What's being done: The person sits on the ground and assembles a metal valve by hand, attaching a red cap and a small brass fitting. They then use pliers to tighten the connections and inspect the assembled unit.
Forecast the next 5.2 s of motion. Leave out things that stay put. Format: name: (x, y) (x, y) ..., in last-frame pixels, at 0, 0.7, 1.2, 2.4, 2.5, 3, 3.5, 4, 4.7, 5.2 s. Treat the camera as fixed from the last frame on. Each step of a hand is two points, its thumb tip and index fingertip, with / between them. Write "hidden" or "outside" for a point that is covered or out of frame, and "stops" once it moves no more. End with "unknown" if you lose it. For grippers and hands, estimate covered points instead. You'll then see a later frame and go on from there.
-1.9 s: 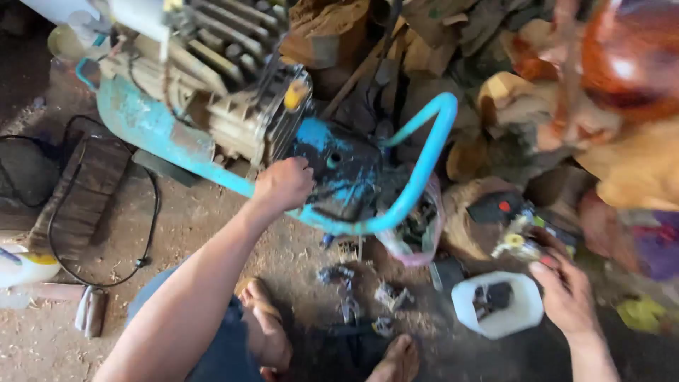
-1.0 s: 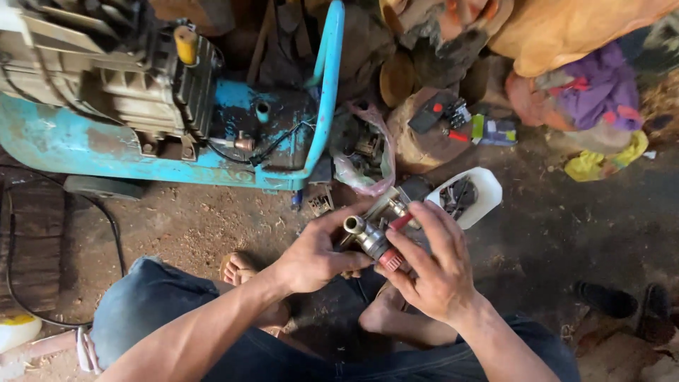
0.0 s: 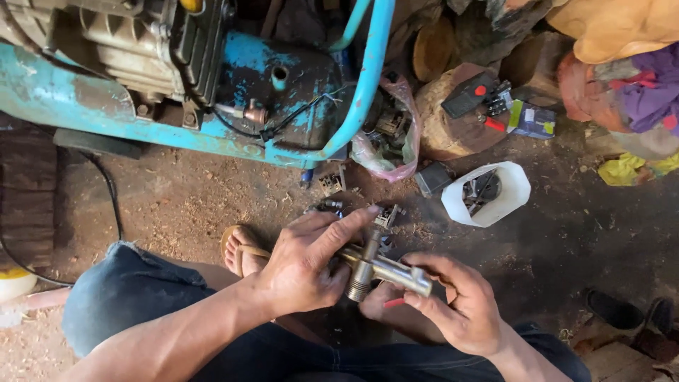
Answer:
metal valve manifold with red knob: (373, 265) (389, 265) (389, 272) hidden hidden hidden hidden (288, 277) (363, 222) (364, 247)
small threaded metal fitting: hidden hidden hidden hidden hidden hidden hidden hidden (471, 195) (444, 283)
left hand: (339, 257)/(371, 207) (358, 268)/(362, 242) (369, 270)/(363, 255) (358, 310)/(357, 305) (364, 310)/(363, 312) (352, 318)/(348, 315) (315, 318)/(310, 316) (300, 313)/(301, 292) (353, 267)/(360, 206) (347, 277)/(364, 256)
right hand: (409, 300)/(406, 260) (433, 288)/(429, 251) (439, 282)/(423, 240) (297, 78)/(280, 43) (303, 77)/(293, 26) (260, 154)/(247, 143) (382, 196)/(376, 182) (354, 196)/(359, 184) (471, 214)/(478, 192) (447, 301)/(455, 279)

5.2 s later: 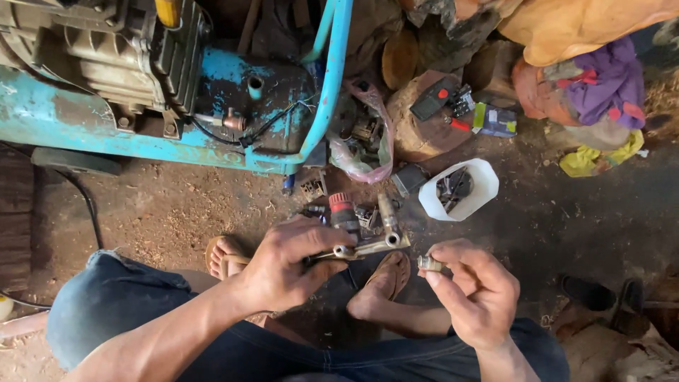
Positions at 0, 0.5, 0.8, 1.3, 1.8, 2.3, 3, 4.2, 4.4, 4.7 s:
metal valve manifold with red knob: (350, 233) (361, 246) (369, 251) (356, 248) (364, 265) (362, 271) (331, 275) (343, 311) stops
small threaded metal fitting: (429, 264) (428, 270) (450, 248) (418, 272) (426, 279) (442, 286) (379, 318) (377, 287) stops
left hand: (336, 265)/(351, 241) (343, 276)/(363, 251) (345, 274)/(365, 244) (328, 258)/(350, 232) (342, 280)/(369, 278) (321, 272)/(323, 266) (306, 261)/(306, 183) (343, 294)/(350, 283) stops
right hand: (433, 282)/(439, 259) (431, 283)/(437, 261) (460, 258)/(454, 239) (425, 280)/(419, 266) (432, 290)/(431, 271) (454, 298)/(445, 270) (385, 326)/(381, 309) (383, 301)/(387, 284) stops

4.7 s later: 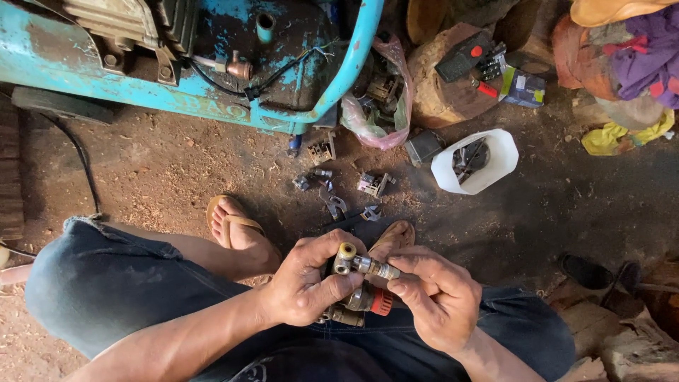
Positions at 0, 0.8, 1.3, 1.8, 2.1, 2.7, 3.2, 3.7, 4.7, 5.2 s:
metal valve manifold with red knob: (353, 295) (348, 305) (376, 317) (379, 330) (363, 337) (367, 347) (371, 356) (328, 305) (317, 242) (325, 232)
small threaded metal fitting: (388, 272) (396, 270) (418, 224) hidden hidden hidden hidden hidden hidden hidden
silver ported metal block: (302, 181) (302, 181) (302, 181) (302, 181) (302, 181) (305, 221) (354, 246) (401, 242) (407, 271) (406, 272)
left hand: (352, 278)/(363, 264) (357, 275)/(371, 266) (371, 333)/(371, 316) (366, 348)/(376, 323) (352, 342)/(358, 324) (373, 340)/(385, 336) (360, 365)/(364, 353) (325, 287)/(347, 265) (299, 204)/(319, 196) (299, 187)/(315, 186)
right hand: (392, 283)/(395, 264) (408, 277)/(401, 257) (426, 233)/(419, 212) (359, 212)/(365, 183) (303, 205)/(319, 178) (298, 229)/(293, 197) (345, 258)/(348, 215) (396, 259)/(398, 214) (399, 287)/(404, 251) (398, 287)/(404, 249)

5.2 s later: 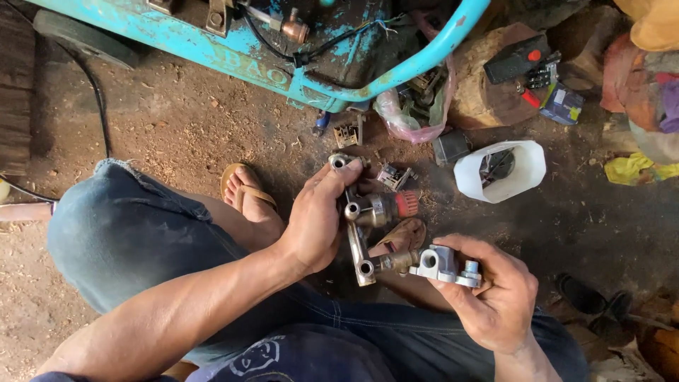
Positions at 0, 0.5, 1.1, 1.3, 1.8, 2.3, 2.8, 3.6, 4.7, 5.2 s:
metal valve manifold with red knob: (367, 214) (371, 218) (367, 226) (364, 225) (372, 251) (351, 215) (359, 216) (403, 233) (350, 251) (335, 249)
silver ported metal block: (443, 266) (444, 270) (441, 278) (446, 273) (483, 233) (606, 225) (640, 225) (652, 234) hidden hidden
left hand: (349, 165)/(363, 166) (351, 165)/(371, 171) (352, 179)/(375, 175) (345, 178)/(369, 171) (364, 197)/(392, 207) (363, 220)/(359, 183) (362, 235)/(378, 188) (385, 213)/(425, 195) (372, 170)/(365, 229) (362, 179)/(359, 229)
right hand: (434, 280)/(446, 244) (431, 284)/(445, 249) (429, 293)/(434, 254) (434, 291)/(439, 249) (475, 256)/(470, 210) (571, 249)/(554, 209) (582, 240)/(578, 205) (581, 244)/(570, 204) (354, 204)/(348, 202) (346, 223)/(335, 230)

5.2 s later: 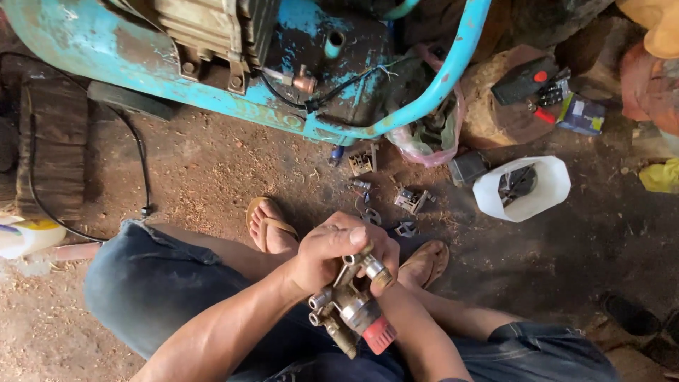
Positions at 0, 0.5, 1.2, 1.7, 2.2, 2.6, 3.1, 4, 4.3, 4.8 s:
metal valve manifold with red knob: (352, 303) (360, 256) (341, 230) (375, 226) (342, 299) (336, 316) (362, 306) (364, 303) (365, 304) (374, 325)
pliers with black and yellow handles: (371, 218) (371, 218) (371, 218) (371, 218) (403, 274) (438, 322) (416, 322) (419, 322) (420, 323) (413, 329)
left hand: (372, 239)/(374, 282) (340, 225)/(371, 213) (342, 240)/(330, 213) (372, 218)/(370, 217) (336, 247)/(363, 261) (358, 275)/(377, 284) (388, 294)/(389, 287) (393, 280)/(374, 283) (395, 283)/(372, 285) (404, 318)/(386, 308)
right hand: (368, 260)/(358, 267) (344, 212)/(355, 207) (338, 226)/(339, 213) (372, 260)/(390, 247) (396, 297)/(402, 272) (433, 371)/(432, 366) outside/(405, 365) (423, 375)/(405, 361) (422, 379)/(407, 362) (391, 355)/(385, 355)

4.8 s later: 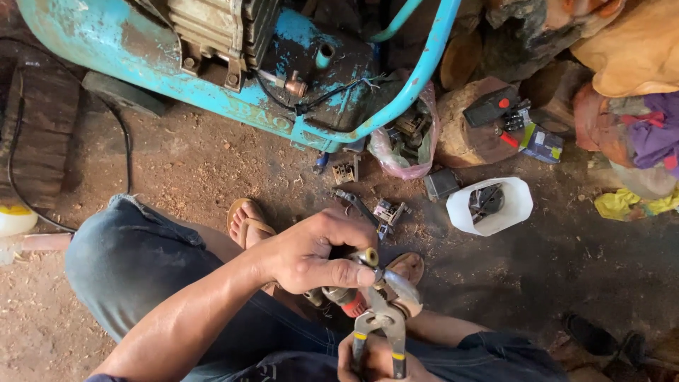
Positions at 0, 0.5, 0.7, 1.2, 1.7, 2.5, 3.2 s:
metal valve manifold with red knob: (342, 289) (348, 294) (347, 296) (358, 279) (327, 227) (282, 257) (232, 319)
pliers with black and yellow handles: (384, 316) (384, 332) (379, 330) (394, 315) (474, 291) outside outside
left hand: (369, 280)/(354, 275) (370, 299)/(344, 285) (371, 298)/(347, 286) (378, 299)/(370, 270) (366, 279)/(364, 263) (337, 307)/(327, 299) outside/(259, 353)
right hand: (363, 344)/(357, 344) (362, 335)/(350, 370) (355, 305)/(350, 349) (373, 328)/(350, 343) (403, 315)/(370, 338) (381, 332)/(343, 360) outside/(318, 361)

